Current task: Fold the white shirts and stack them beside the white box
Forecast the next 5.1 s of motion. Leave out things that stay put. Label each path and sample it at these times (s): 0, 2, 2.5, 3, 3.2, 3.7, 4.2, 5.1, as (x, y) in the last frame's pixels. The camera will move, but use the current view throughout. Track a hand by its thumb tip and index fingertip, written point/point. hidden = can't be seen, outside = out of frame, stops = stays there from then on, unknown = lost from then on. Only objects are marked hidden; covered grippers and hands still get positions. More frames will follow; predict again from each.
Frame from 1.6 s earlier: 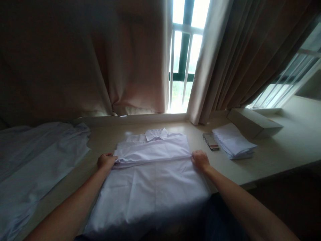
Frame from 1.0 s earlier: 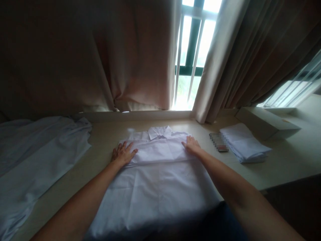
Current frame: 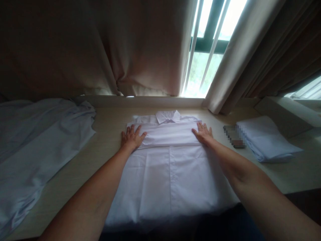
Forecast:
white collared shirt: (170, 161) (169, 167) (169, 165) stops
left hand: (145, 133)/(140, 125) (157, 130)/(155, 131) (154, 124)/(150, 125) (138, 128)/(135, 128) (138, 124)/(135, 125) (150, 122)/(147, 123) (156, 120)/(154, 120) (154, 135)/(153, 134)
right hand: (193, 129)/(198, 123) (195, 138)/(199, 130) (195, 138)/(199, 130) (194, 123)/(197, 126) (196, 123)/(197, 124) (188, 119)/(190, 121) unknown

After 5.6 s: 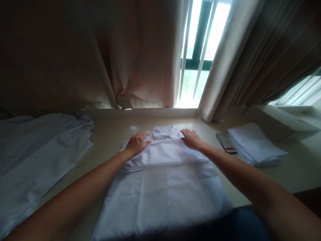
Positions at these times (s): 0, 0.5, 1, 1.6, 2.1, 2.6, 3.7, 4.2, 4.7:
left hand: (150, 144)/(151, 136) (133, 166)/(128, 153) (132, 164)/(125, 153) (134, 163)/(125, 153) (133, 163)/(125, 153) (133, 163)/(125, 153) (133, 163)/(125, 153) (128, 167)/(121, 159) outside
right hand: (183, 140)/(181, 133) (196, 160)/(196, 149) (202, 161)/(203, 151) (202, 161)/(204, 151) unknown

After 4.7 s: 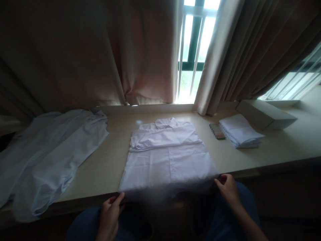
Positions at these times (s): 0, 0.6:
left hand: (126, 195)/(126, 195) (134, 197)/(133, 194)
right hand: (216, 178)/(220, 176) (211, 188)/(210, 182)

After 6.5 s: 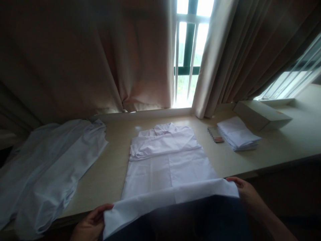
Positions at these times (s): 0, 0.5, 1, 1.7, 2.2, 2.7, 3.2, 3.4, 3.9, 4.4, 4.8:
white collared shirt: (169, 163) (168, 165) (167, 161) (167, 161) (167, 161) (167, 162) (167, 167) (165, 170) (164, 165) (163, 155) (164, 155)
left hand: (115, 215)/(113, 206) (122, 175)/(121, 176) (133, 167)/(131, 170) (131, 165)/(130, 165) (130, 180)/(126, 174) (121, 209)/(131, 197) (110, 212)/(113, 205) (103, 211)/(105, 207) (107, 183)/(105, 181) (127, 147)/(125, 149) (131, 149)/(130, 151)
right hand: (228, 188)/(226, 181) (213, 156)/(212, 159) (203, 151)/(204, 154) (203, 149)/(203, 149) (208, 158)/(208, 152) (219, 181)/(211, 178) (224, 180)/(219, 178) (226, 176)/(222, 174) (219, 157)/(217, 155) (197, 135)/(197, 132) (194, 138)/(195, 136)

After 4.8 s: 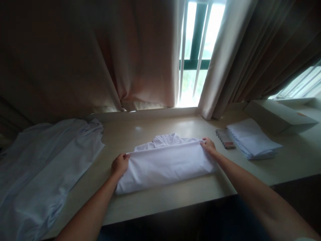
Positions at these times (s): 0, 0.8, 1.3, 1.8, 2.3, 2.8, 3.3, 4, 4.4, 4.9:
white collared shirt: (167, 162) (167, 162) (166, 162) (166, 162) (166, 162) (167, 161) (167, 151) (170, 180) (171, 181) (169, 184)
right hand: (201, 143)/(203, 140) (201, 143)/(202, 141) (201, 143)/(202, 141) (201, 143)/(202, 141) (202, 143)/(202, 140) (203, 140)/(204, 135) (198, 133)/(201, 130) (243, 195)/(240, 195) (243, 214)/(233, 211) (215, 172)/(209, 162)

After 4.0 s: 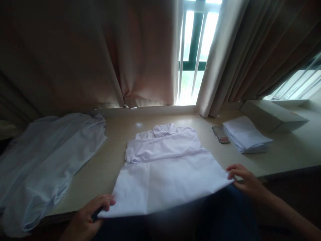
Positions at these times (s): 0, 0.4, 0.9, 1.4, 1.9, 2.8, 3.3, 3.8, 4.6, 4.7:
white collared shirt: (166, 165) (167, 168) (165, 171) (165, 171) (166, 171) (166, 170) (166, 170) (166, 172) (165, 166) (166, 166)
left hand: (103, 215)/(109, 209) (100, 224)/(115, 211) (135, 176)/(136, 167) (131, 179)/(133, 174) (126, 181)/(122, 166) (136, 169)/(135, 168) (151, 176)/(149, 171) (143, 181)/(140, 176) unknown
right hand: (232, 179)/(229, 180) (232, 197)/(223, 195) (208, 162)/(203, 153) (211, 166)/(208, 164) (224, 185)/(214, 179) (205, 160)/(205, 159) (204, 161)/(204, 159) (200, 166)/(201, 161) (205, 192)/(202, 174) (202, 191)/(200, 175)

